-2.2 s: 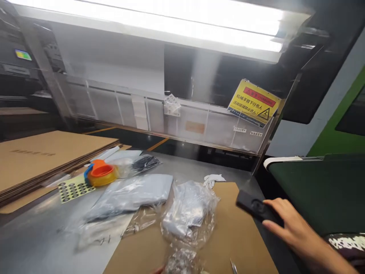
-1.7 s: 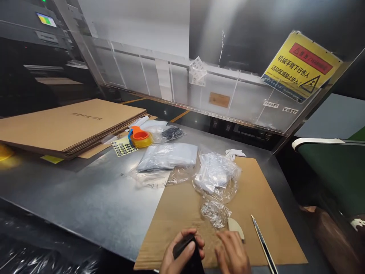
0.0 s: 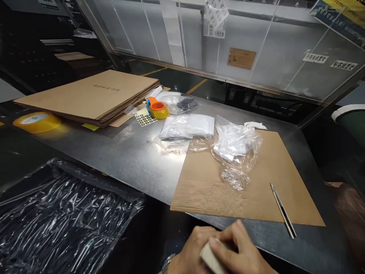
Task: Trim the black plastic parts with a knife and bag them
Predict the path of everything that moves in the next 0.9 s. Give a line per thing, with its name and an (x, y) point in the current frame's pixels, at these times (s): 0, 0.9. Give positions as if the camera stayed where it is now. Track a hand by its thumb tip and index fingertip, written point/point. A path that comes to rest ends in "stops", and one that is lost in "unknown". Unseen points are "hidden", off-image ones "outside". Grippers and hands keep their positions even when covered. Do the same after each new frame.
black plastic housing: (227, 247) (211, 236)
beige wedge-shaped block: (213, 260) (237, 232)
left hand: (226, 265)/(220, 265) (204, 199)/(223, 209)
right hand: (223, 260)/(213, 235) (239, 246)/(237, 220)

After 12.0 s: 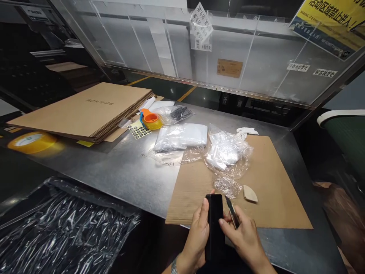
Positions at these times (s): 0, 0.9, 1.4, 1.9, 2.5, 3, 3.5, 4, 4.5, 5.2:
black plastic housing: (215, 227) (216, 237) (217, 243) (221, 247) (219, 247) (221, 203) (217, 196) (217, 204) stops
metal utility knife: (232, 214) (263, 201) (263, 207) stops
small clear plastic bag: hidden hidden hidden hidden hidden hidden (227, 166) (229, 174) (235, 180) (228, 189)
left hand: (207, 197)/(213, 190) (212, 205)/(230, 232) (217, 206)/(228, 218) (218, 214)/(237, 252) (219, 212)/(236, 250) (221, 186)/(225, 191) (217, 186)/(217, 177) (229, 166)/(231, 172) (230, 180)/(233, 182) (228, 184)/(227, 192)
right hand: (221, 220)/(225, 221) (258, 196)/(259, 191) (204, 263)/(208, 238) (227, 211)/(220, 217) (223, 206)/(224, 213) (235, 169)/(233, 169) (226, 164)/(228, 166) (230, 173)/(229, 177) (235, 183)/(235, 183) (230, 189)/(231, 192)

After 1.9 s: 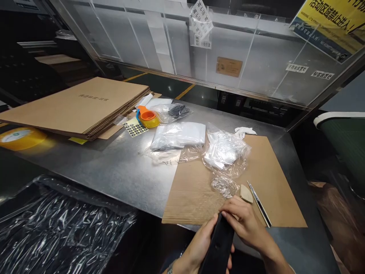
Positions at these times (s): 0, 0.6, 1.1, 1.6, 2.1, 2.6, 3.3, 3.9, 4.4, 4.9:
black plastic housing: (218, 247) (216, 246) (219, 202) (215, 196) (214, 204) (214, 204) (214, 204) (214, 204) (213, 201) (209, 216)
small clear plastic bag: hidden hidden hidden (225, 165) (227, 173) (233, 180) (226, 188) (215, 191) (186, 175) (198, 184)
left hand: (216, 214)/(234, 252) (216, 212)/(233, 250) (219, 186)/(223, 190) (215, 185)/(215, 177) (227, 166)/(229, 172) (228, 180)/(231, 181) (226, 183)/(225, 191) (210, 192)/(216, 190) (181, 187)/(186, 181) (195, 197)/(202, 195)
right hand: (224, 211)/(218, 217) (221, 205)/(221, 213) (233, 169)/(231, 168) (224, 163)/(226, 165) (228, 172)/(227, 177) (233, 183)/(233, 183) (228, 189)/(229, 191) (219, 191)/(216, 194) (218, 207)/(219, 208) (216, 214)/(217, 225)

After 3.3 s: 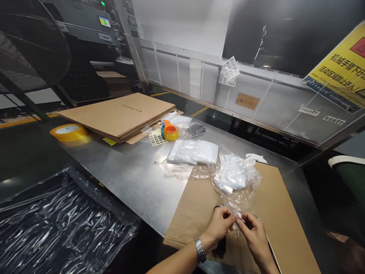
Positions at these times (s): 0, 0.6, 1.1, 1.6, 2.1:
black plastic housing: (220, 237) (220, 237) (218, 230) (214, 248) (216, 238)
small clear plastic bag: (236, 218) (225, 219) (197, 194) (207, 206) (212, 221)
left hand: (237, 212)/(233, 221) (219, 218)/(224, 217) (191, 206)/(195, 201) (203, 221)/(209, 220) (207, 235)/(213, 233)
right hand: (238, 219)/(238, 222) (229, 219)/(225, 222) (224, 239)/(224, 241) (222, 247)/(220, 263) (223, 240)/(218, 241)

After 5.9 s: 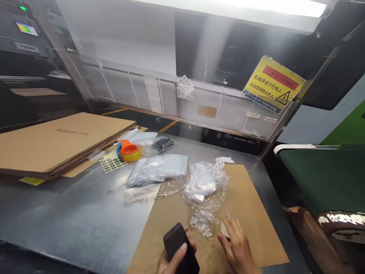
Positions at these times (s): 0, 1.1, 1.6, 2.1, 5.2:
black plastic housing: (181, 251) outside outside (180, 266) outside
beige wedge-shaped block: (225, 228) outside (190, 263) hidden (215, 232)
left hand: (188, 242)/(187, 228) outside (177, 259)/(190, 255) (174, 234)/(193, 239) unknown
right hand: (216, 237)/(217, 221) outside/(177, 267) outside/(191, 244) unknown

